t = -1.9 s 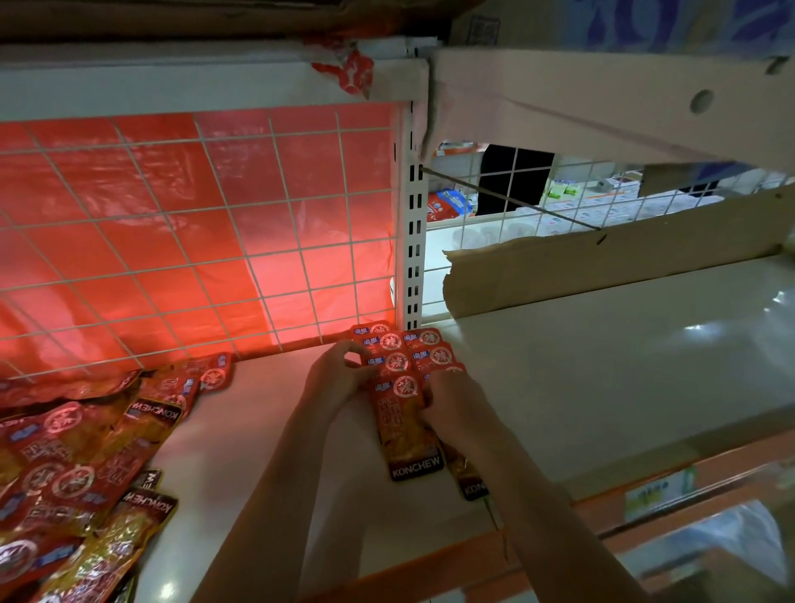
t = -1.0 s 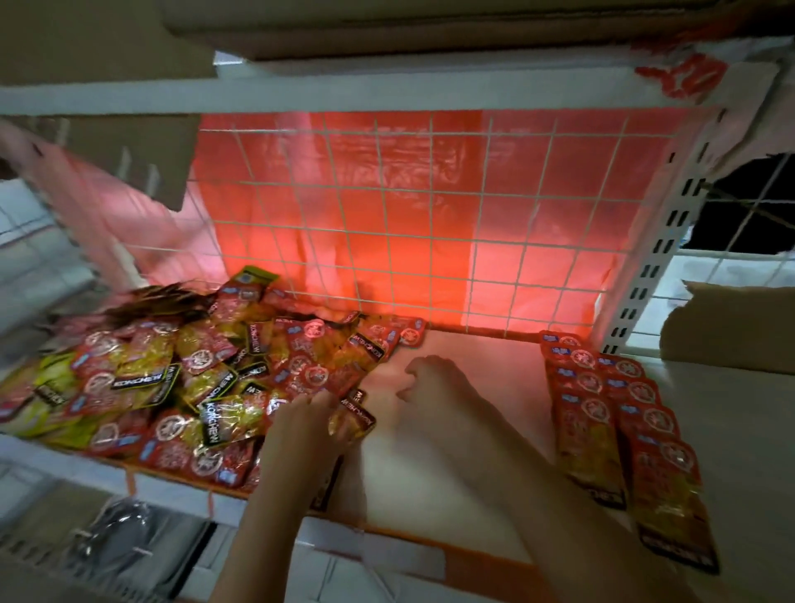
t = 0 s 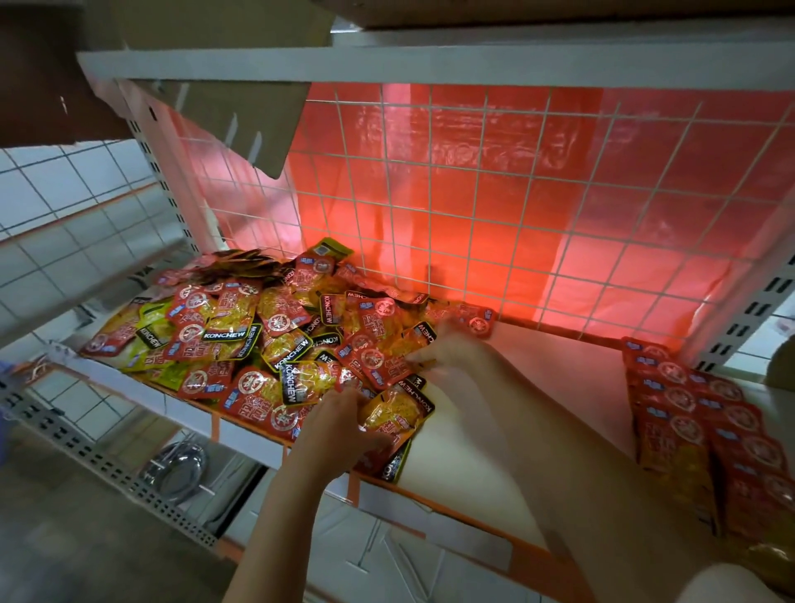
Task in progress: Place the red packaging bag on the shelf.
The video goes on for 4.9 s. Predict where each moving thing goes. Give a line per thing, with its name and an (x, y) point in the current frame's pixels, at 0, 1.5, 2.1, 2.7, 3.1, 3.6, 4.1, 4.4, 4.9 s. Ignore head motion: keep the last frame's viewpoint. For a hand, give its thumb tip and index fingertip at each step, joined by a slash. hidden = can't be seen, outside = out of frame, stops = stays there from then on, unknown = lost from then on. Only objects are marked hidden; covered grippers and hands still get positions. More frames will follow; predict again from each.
red KONCHEW snack bag: (393, 419) (509, 359) (584, 426) (616, 466) (612, 420) (598, 379) (609, 373) stops
red KONCHEW snack bag: (424, 331) (582, 376) (709, 460) (688, 515) (695, 517) (700, 523) stops
left hand: (392, 433)/(369, 407) (488, 384)/(494, 353) (583, 393)/(585, 384) (589, 410)/(589, 410) (592, 376)/(590, 378) (579, 345)/(571, 345) (582, 337)/(571, 338) (512, 332)/(507, 324) (392, 320)/(373, 303)
right hand: (407, 355)/(445, 316) (575, 410)/(574, 392) (721, 500)/(720, 489) (711, 535)/(714, 530) (722, 523)/(734, 520) (774, 449)/(771, 447) (733, 433)/(734, 431) (626, 395)/(627, 384) (447, 333)/(457, 317)

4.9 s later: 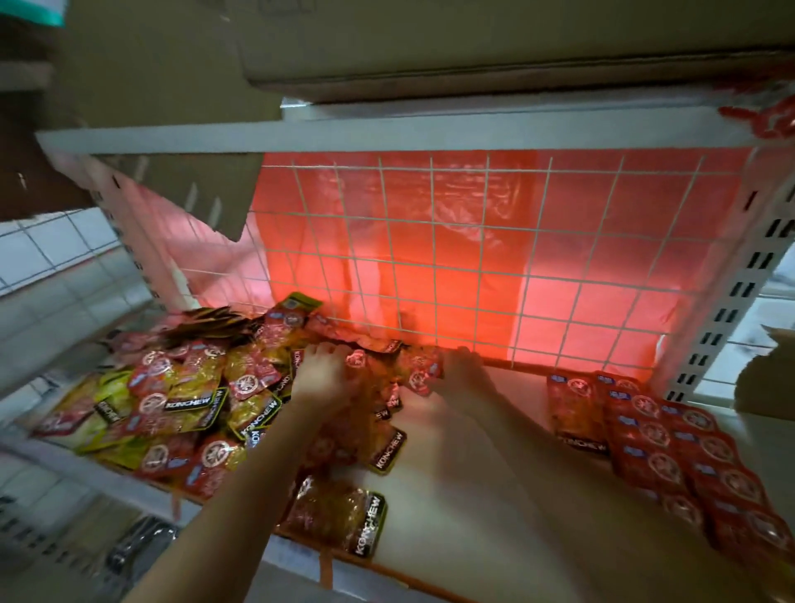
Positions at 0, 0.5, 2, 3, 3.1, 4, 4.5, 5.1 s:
red KONCHEW snack bag: (366, 377) (362, 384) (407, 409) (557, 426) (562, 425) (573, 390) (574, 386) hidden
red KONCHEW snack bag: (417, 369) (417, 374) (485, 406) (623, 522) (623, 522) (583, 456) (580, 447) (583, 434)
left hand: (363, 372)/(344, 355) (361, 381)/(345, 350) (405, 386)/(396, 368) (564, 384)/(563, 380) (567, 382)/(566, 379) (552, 388)/(553, 383) (548, 382)/(544, 379) (397, 380)/(390, 364)
right hand: (420, 381)/(430, 363) (410, 390)/(430, 367) (490, 392)/(481, 391) (626, 453)/(614, 461) (623, 450)/(613, 470) (592, 403)/(586, 396) (594, 391)/(590, 392) (435, 383)/(436, 371)

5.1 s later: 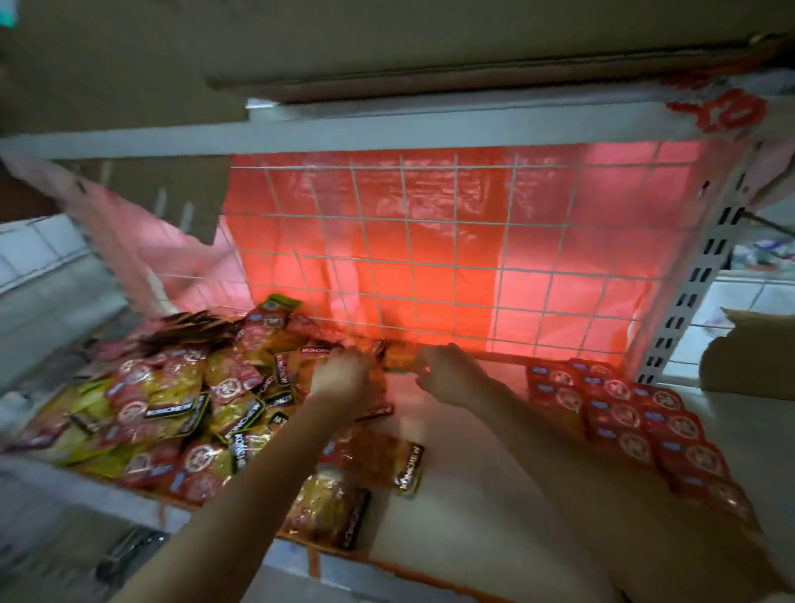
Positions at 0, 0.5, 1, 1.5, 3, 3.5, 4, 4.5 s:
red KONCHEW snack bag: hidden hidden (191, 371) (196, 375) (376, 401) (499, 460) (542, 459) (556, 427)
red KONCHEW snack bag: hidden (307, 369) (313, 366) (313, 358) (439, 419) (592, 541) (624, 554) (603, 532)
left hand: (379, 376)/(372, 360) (232, 377)/(223, 373) (215, 377)/(173, 357) (207, 369)/(188, 357) (366, 365)/(366, 366) (489, 412)/(488, 418) (536, 404)/(533, 408) (534, 406)/(534, 403)
right hand: (416, 377)/(417, 365) (307, 387)/(334, 367) (296, 399)/(328, 376) (303, 379)/(329, 364) (448, 409)/(448, 396) (576, 509)/(580, 481) (601, 524)/(601, 481) (587, 461)/(584, 450)

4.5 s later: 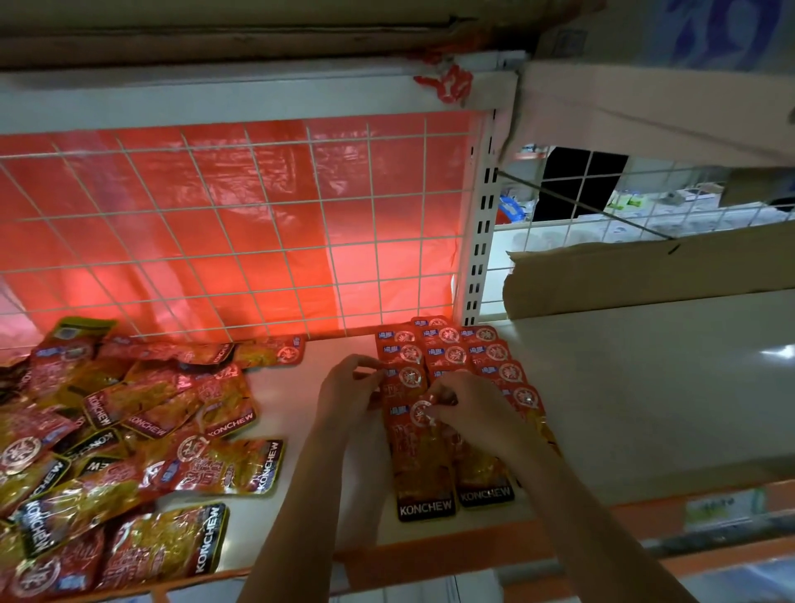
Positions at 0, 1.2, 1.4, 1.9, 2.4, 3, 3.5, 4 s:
red KONCHEW snack bag: (87, 500) (87, 500) (87, 500) (92, 506) (58, 507) (127, 486) (264, 391) (338, 359)
red KONCHEW snack bag: (217, 465) (217, 465) (191, 474) (183, 458) (171, 445) (173, 470) (295, 429) (327, 422)
left hand: (381, 368)/(381, 366) (91, 496)/(57, 469) (102, 505)/(44, 478) (95, 486)/(85, 478) (47, 495)/(59, 473) (143, 452)/(162, 441) (264, 353)/(267, 354) (340, 336)/(341, 337)
right hand: (424, 402)/(423, 394) (214, 482)/(231, 430) (204, 488)/(223, 433) (196, 473)/(208, 430) (203, 451)/(206, 413) (229, 453)/(233, 422) (329, 425)/(335, 382) (364, 388)/(362, 379)

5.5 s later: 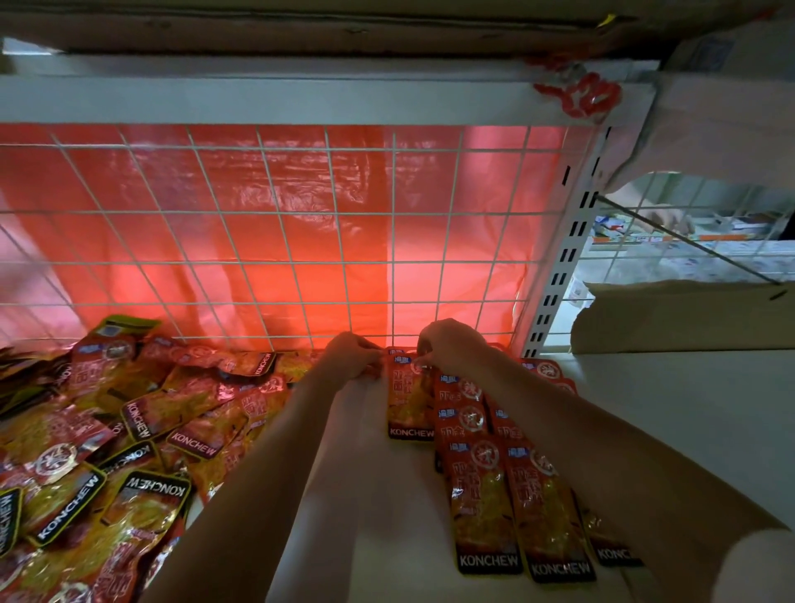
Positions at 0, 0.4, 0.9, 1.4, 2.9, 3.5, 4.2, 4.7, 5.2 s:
red KONCHEW snack bag: (411, 398) (401, 412) (401, 412) (401, 412) (401, 412) hidden hidden hidden hidden
red KONCHEW snack bag: hidden (272, 429) (273, 423) (274, 415) (360, 395) (403, 395) (407, 383) (402, 385) hidden
red KONCHEW snack bag: (296, 366) (296, 366) (296, 366) (316, 389) (459, 406) (416, 507) (414, 459) (416, 450) (416, 450)
left hand: (382, 357)/(381, 357) (296, 376)/(290, 380) (264, 419)/(248, 396) (263, 424)/(245, 379) (343, 368)/(347, 373) (391, 379)/(384, 372) (397, 378)/(391, 372) (377, 374)/(376, 370) (72, 507)/(51, 489)
right hand: (415, 360)/(421, 349) (357, 363)/(352, 347) (303, 377)/(314, 358) (309, 403)/(342, 362) (465, 402)/(464, 397) (418, 476)/(420, 421) (419, 409)/(421, 393) (406, 395)/(407, 374) (228, 470)/(269, 436)

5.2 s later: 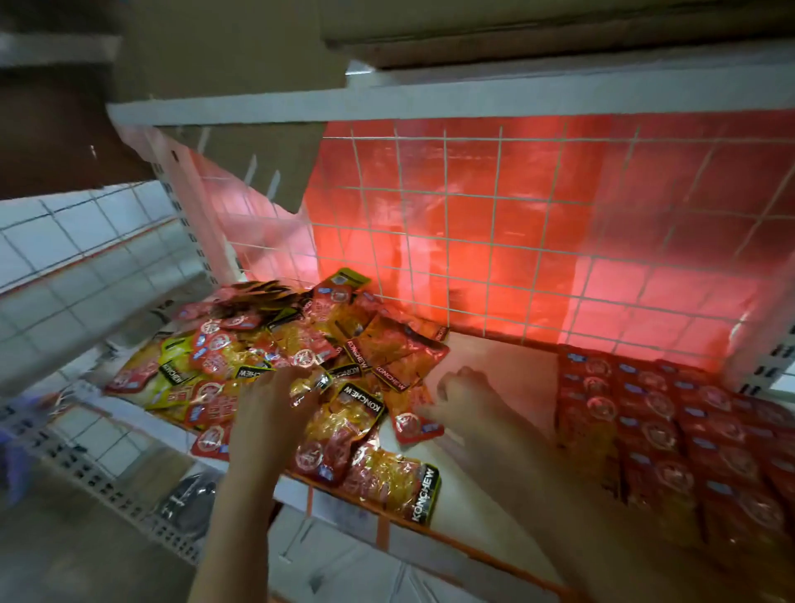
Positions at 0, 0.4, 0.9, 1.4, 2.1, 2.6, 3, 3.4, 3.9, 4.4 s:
red KONCHEW snack bag: (224, 398) (243, 392) (241, 381) (315, 383) (534, 440) (583, 484) (584, 499) (587, 506) stops
red KONCHEW snack bag: (411, 413) (408, 414) (434, 412) (445, 397) (685, 468) (713, 554) (686, 526) (655, 449) (540, 354) (537, 370)
left hand: (316, 391)/(305, 376) (245, 407)/(192, 402) (225, 389)/(208, 376) (293, 359)/(298, 368) (534, 399)/(541, 401) (594, 438)/(577, 417) (592, 448)/(576, 422) (590, 442)/(580, 425) (490, 390)/(488, 374) (479, 394)/(477, 379)
right hand: (411, 405)/(441, 390) (399, 428)/(431, 388) (435, 422)/(440, 410) (467, 388)/(469, 377) (718, 466)/(726, 443) (721, 526)/(721, 490) (693, 505)/(698, 452) (667, 420)/(665, 378) (559, 327)/(565, 319) (549, 331)/(552, 330)

